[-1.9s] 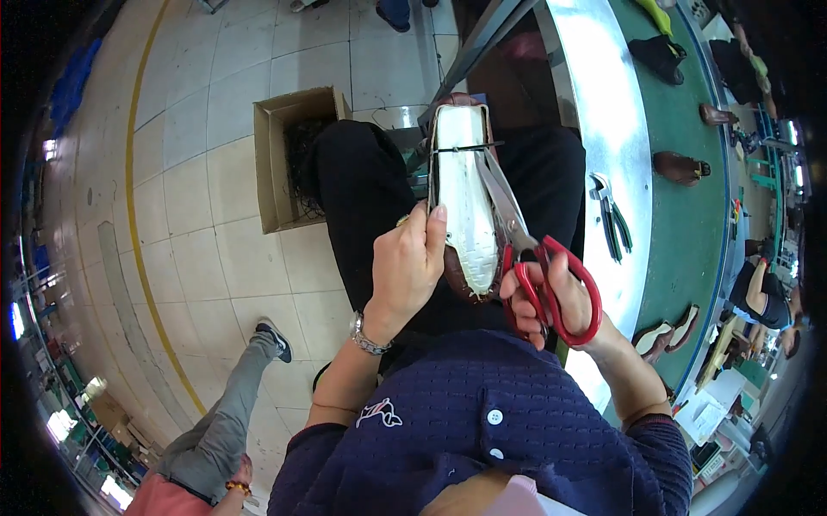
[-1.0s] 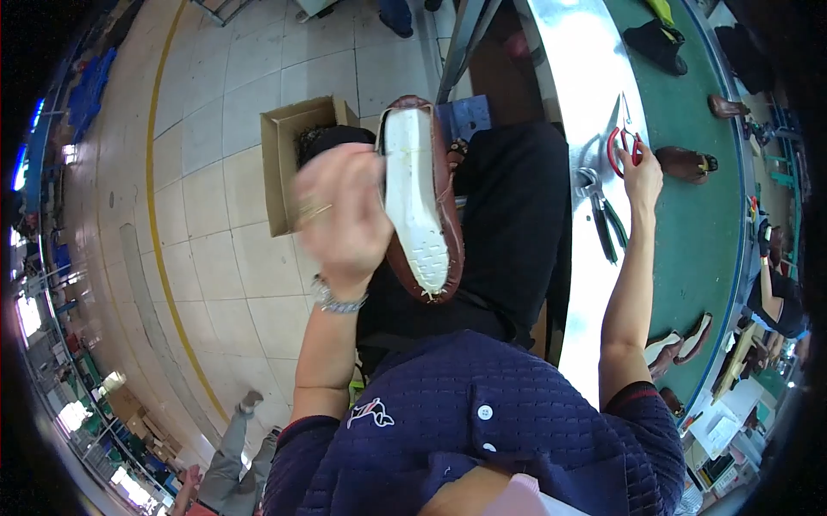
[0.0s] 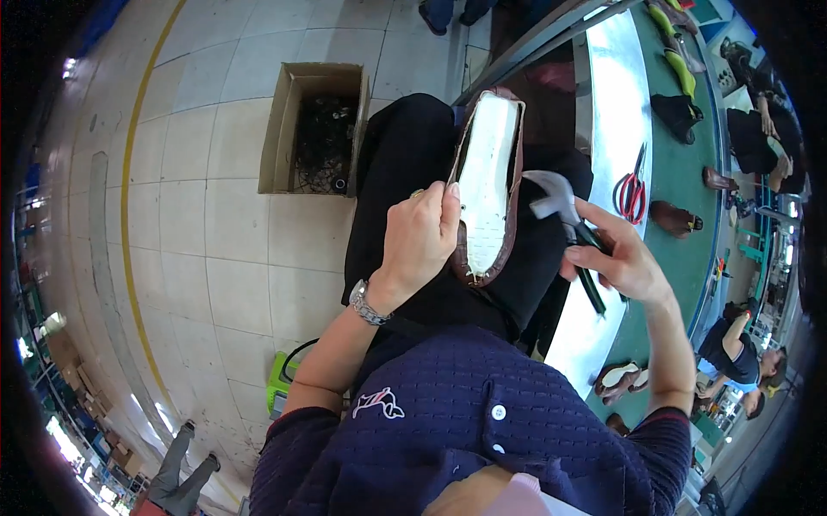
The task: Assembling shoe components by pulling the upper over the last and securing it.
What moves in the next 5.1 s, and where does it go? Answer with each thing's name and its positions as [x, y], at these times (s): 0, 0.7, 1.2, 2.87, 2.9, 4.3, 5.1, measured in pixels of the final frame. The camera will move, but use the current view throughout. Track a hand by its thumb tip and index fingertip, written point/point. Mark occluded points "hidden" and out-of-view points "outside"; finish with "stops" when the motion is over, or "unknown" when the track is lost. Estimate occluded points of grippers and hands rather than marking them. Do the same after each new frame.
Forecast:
brown leather boot on a last: [486, 187] [492, 185] [482, 192] [483, 179] [487, 179] [551, 138] [543, 136]
green-handled lasting pliers: [572, 230] [503, 179] [509, 82] [467, 272] [471, 276] hidden [655, 133]
left hand: [458, 191]/[444, 211] [482, 149]/[482, 131] [489, 155]/[481, 121] [488, 254]/[487, 234] [491, 254]/[490, 233] [520, 157]/[545, 110] [543, 160]/[552, 131]
right hand: [573, 254]/[558, 200] [540, 238]/[510, 178] [529, 149]/[494, 93] [512, 274]/[461, 241] [506, 289]/[455, 267] [566, 177]/[572, 147] [606, 154]/[621, 115]

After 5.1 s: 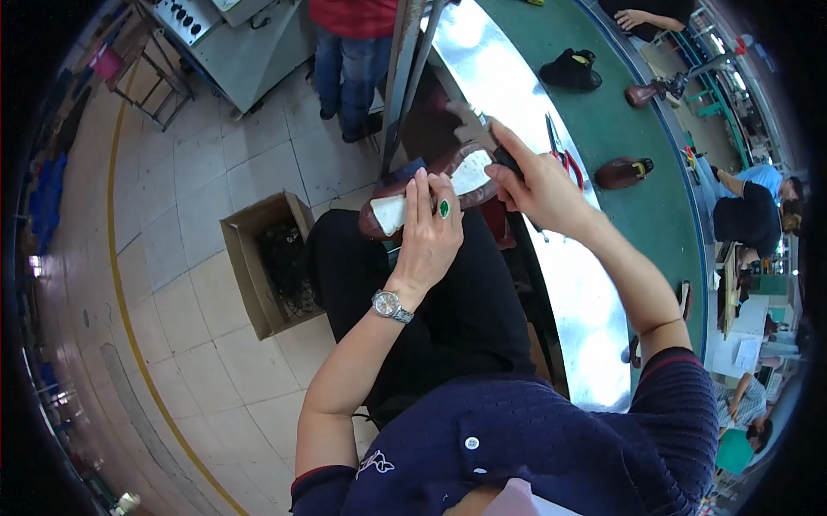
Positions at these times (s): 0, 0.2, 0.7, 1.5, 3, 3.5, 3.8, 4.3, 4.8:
brown leather boot on a last: [433, 193] [429, 195] [437, 188] [437, 218] [437, 315] [438, 313] [441, 317] [433, 302] [431, 290]
green-handled lasting pliers: [494, 148] [471, 164] [436, 177] [489, 157] [496, 331] [496, 331] [487, 332] [484, 319] [567, 257]
left hand: [449, 209]/[441, 180] [450, 212]/[446, 182] [414, 220]/[406, 181] [407, 243]/[323, 177] [429, 288]/[430, 273] [430, 284]/[433, 272] [434, 286]/[439, 276] [417, 263]/[429, 264] [417, 252]/[430, 253]
right hand: [494, 171]/[487, 123] [492, 193]/[472, 144] [469, 204]/[450, 154] [498, 187]/[491, 149] [476, 326]/[494, 350] [475, 330]/[502, 354] [476, 338]/[506, 352] [463, 324]/[502, 347] [572, 268]/[576, 254]

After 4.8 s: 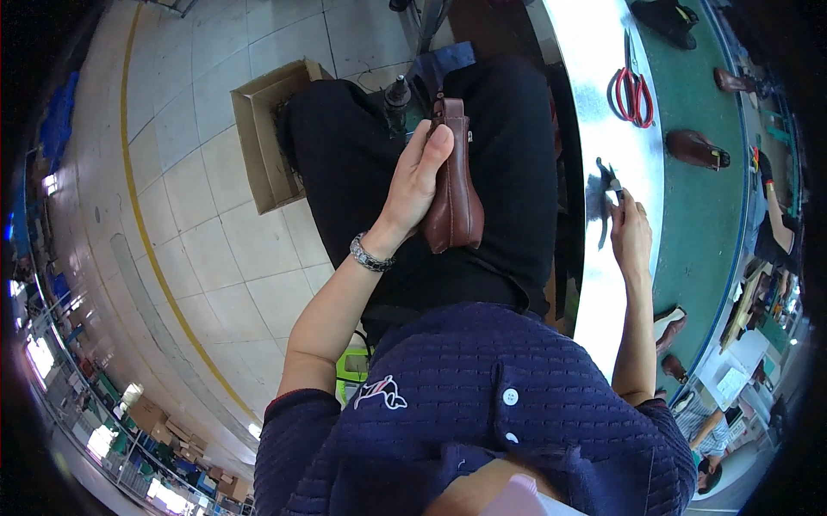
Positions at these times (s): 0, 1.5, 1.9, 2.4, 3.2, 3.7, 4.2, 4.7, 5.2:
brown leather boot on a last: [452, 181] [460, 182] [488, 229] [465, 205] [448, 206] [437, 193] [458, 191] [568, 132] [691, 242]
green-handled lasting pliers: [612, 191] [618, 208] stops
left hand: [442, 129]/[460, 136] [439, 106]/[486, 150] [494, 215]/[458, 135] [462, 178]/[464, 142] [426, 178]/[442, 153] [413, 170]/[435, 143] [447, 165]/[463, 111] [569, 10]/[626, 61] [584, 106]/[576, 104]
right hand: [616, 206]/[624, 192] [537, 208]/[530, 174] [505, 207]/[497, 181] [450, 155]/[460, 140] [430, 226]/[436, 156] [431, 267]/[456, 139] [462, 281]/[494, 189] [581, 253]/[622, 161] [691, 242]/[698, 259]

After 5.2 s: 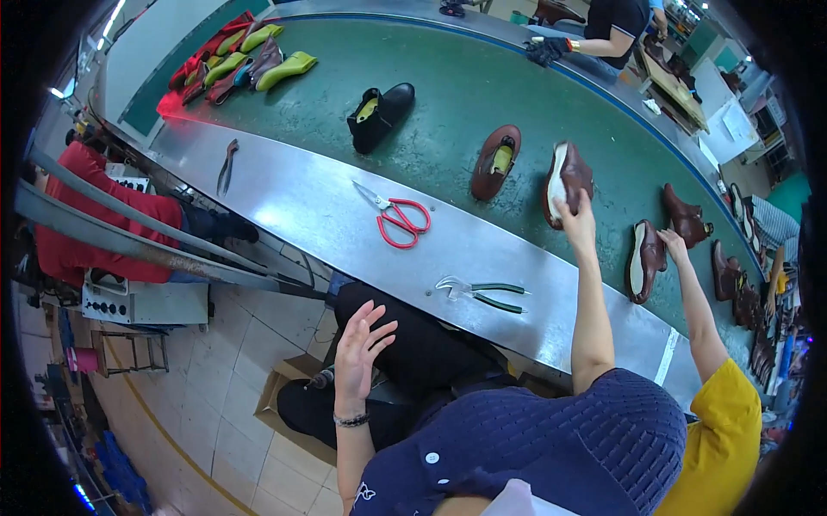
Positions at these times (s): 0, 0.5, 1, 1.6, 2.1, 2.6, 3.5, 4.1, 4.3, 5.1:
brown leather boot on a last: [495, 163] [497, 179] [370, 394] [345, 411] [329, 404] [339, 420] [343, 408] stops
green-handled lasting pliers: [478, 293] [478, 293] [478, 293] [478, 293] [478, 293] [488, 295] [311, 392] [317, 390] [316, 392] [304, 392]
left hand: [359, 322]/[370, 303] [347, 376]/[338, 345] [402, 399]/[341, 361] [396, 417]/[314, 392] [381, 425]/[308, 404] [322, 409]/[322, 394] [303, 382]/[297, 364] stops
right hand: [555, 199]/[581, 187] [501, 177]/[510, 167] [411, 420]/[402, 410] [303, 396]/[306, 395] [400, 318]/[393, 303] [489, 299]/[491, 288] [326, 395]/[313, 370] [336, 392]/[315, 365] [335, 398]/[319, 371] [336, 388]/[302, 368]

